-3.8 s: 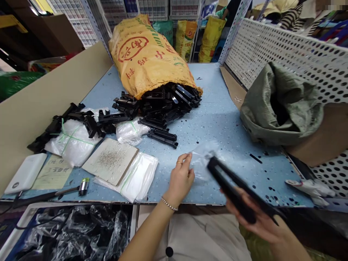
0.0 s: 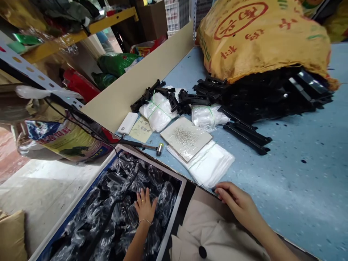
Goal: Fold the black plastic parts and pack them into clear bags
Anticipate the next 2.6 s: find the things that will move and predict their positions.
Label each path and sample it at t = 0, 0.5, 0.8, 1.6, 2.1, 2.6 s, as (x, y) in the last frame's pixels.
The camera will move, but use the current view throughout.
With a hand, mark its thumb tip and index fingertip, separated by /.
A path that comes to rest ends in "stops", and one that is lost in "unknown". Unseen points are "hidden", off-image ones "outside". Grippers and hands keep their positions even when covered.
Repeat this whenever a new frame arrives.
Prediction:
left hand: (150, 200)/(145, 192) (149, 176)/(144, 171) (146, 177)/(142, 172) (178, 203)/(169, 194) (166, 235)/(158, 241) (187, 194)/(188, 204)

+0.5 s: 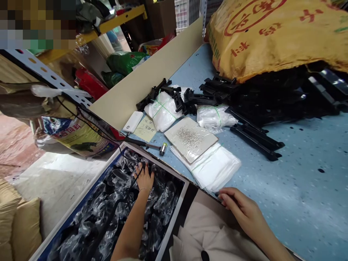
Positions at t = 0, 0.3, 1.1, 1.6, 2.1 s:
left hand: (153, 174)/(147, 169) (150, 174)/(146, 169) (181, 203)/(171, 193) (167, 233)/(159, 239) (189, 195)/(190, 205)

